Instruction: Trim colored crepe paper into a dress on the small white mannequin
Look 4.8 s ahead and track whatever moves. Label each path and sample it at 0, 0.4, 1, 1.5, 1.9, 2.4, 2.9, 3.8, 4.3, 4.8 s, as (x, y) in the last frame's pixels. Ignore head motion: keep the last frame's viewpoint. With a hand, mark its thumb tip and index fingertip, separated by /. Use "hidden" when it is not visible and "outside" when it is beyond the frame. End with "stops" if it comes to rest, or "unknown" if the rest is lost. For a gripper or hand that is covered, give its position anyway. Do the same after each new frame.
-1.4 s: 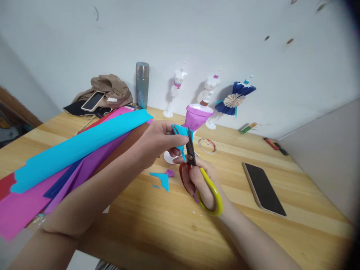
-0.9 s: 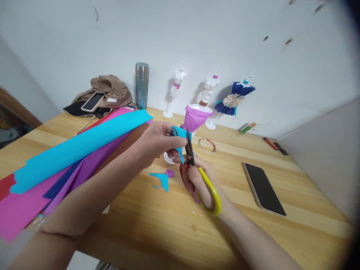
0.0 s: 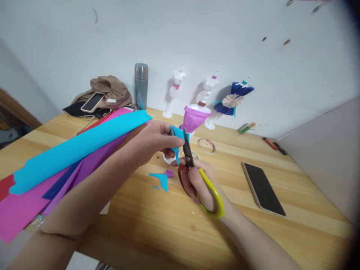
scissors with yellow and red handles: (190, 162) (194, 158) (195, 156) (191, 157) stops
small turquoise crepe paper piece: (178, 139) (183, 138) (185, 134) (180, 136) stops
left hand: (184, 144)/(179, 147) (190, 124)/(182, 141) (186, 112)/(185, 138) (188, 134)/(182, 144) (185, 136)/(179, 142) (187, 137)/(180, 145) (185, 138)/(179, 144) (184, 138)/(178, 144) (190, 136)/(178, 141) (187, 138)/(177, 146)
right hand: (188, 165)/(172, 168) (192, 162)/(177, 165) (191, 157)/(178, 162) (187, 159)/(175, 163) (187, 161)/(174, 162) (189, 163)/(174, 161) (187, 160)/(174, 165) stops

